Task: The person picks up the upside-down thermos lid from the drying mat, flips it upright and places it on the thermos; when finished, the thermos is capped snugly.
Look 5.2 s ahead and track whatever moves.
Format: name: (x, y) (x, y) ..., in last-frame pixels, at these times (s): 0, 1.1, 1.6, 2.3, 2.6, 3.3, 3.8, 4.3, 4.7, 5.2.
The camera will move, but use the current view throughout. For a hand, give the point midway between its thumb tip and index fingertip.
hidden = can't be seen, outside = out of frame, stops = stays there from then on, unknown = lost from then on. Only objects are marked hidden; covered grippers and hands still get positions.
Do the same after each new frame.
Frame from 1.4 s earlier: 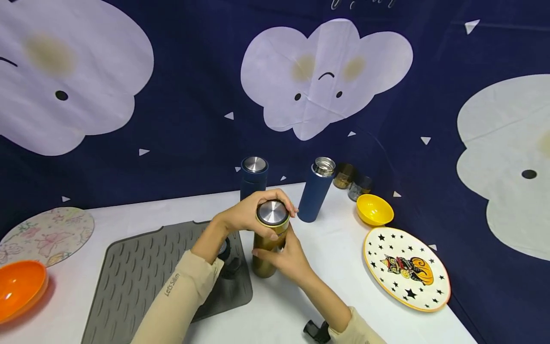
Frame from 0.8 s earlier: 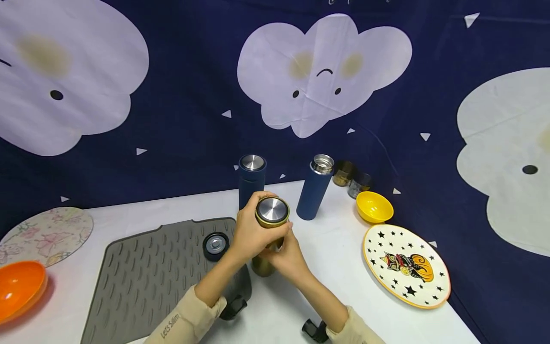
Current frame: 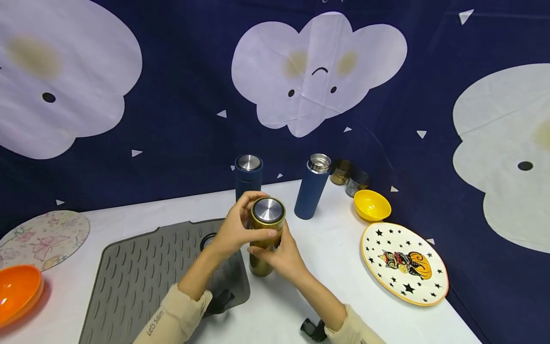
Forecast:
gold thermos bottle: (263, 250) (256, 251) (255, 252) (250, 256) (250, 256) (247, 255) (238, 260) (270, 214) (272, 202) (272, 201)
gold thermos lid with steel top: (267, 213) (266, 214) (267, 215) (263, 216) (264, 215) (263, 216) (263, 218) (282, 172) (286, 165) (285, 165)
left hand: (272, 213) (277, 212) (264, 212) (272, 208) (271, 213) (274, 208) (280, 224) (226, 225) (214, 242) (219, 246)
right hand: (261, 229) (260, 231) (260, 230) (258, 231) (259, 231) (257, 233) (257, 234) (276, 191) (279, 183) (281, 199)

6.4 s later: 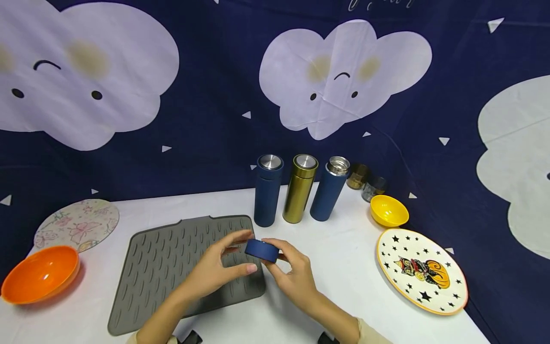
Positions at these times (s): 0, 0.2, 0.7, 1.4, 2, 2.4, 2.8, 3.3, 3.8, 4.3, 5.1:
blue thermos lid with display: (262, 250) (262, 257) (259, 267) (253, 261) (252, 244) (276, 212) (308, 208) stops
blue thermos bottle: (328, 190) (328, 190) (328, 190) (328, 190) (327, 210) (306, 239) (303, 244) stops
left hand: (254, 248) (256, 254) (275, 269) (266, 263) (264, 245) (286, 214) (317, 207) (320, 210) (313, 205) (316, 205) (317, 207)
right hand: (263, 251) (266, 257) (265, 277) (335, 187) (324, 204) (301, 232) stops

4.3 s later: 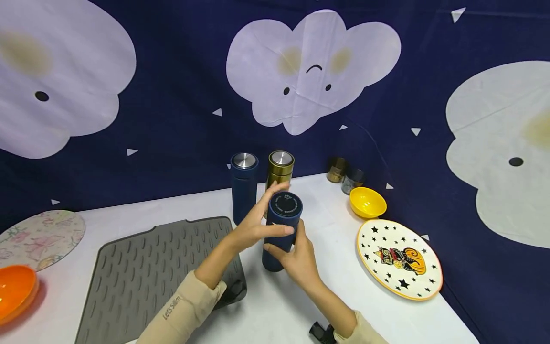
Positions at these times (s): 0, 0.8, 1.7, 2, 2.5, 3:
blue thermos lid with display: (284, 208) (284, 209) (282, 213) (281, 215) (279, 220) (268, 244)
blue thermos bottle: (278, 242) (277, 243) (275, 246) (274, 246) (273, 252) (267, 266)
left hand: (291, 203) (292, 205) (293, 209) (289, 213) (291, 219) (276, 260)
right hand: (276, 232) (276, 231) (274, 232) (275, 231) (273, 235) (263, 254)

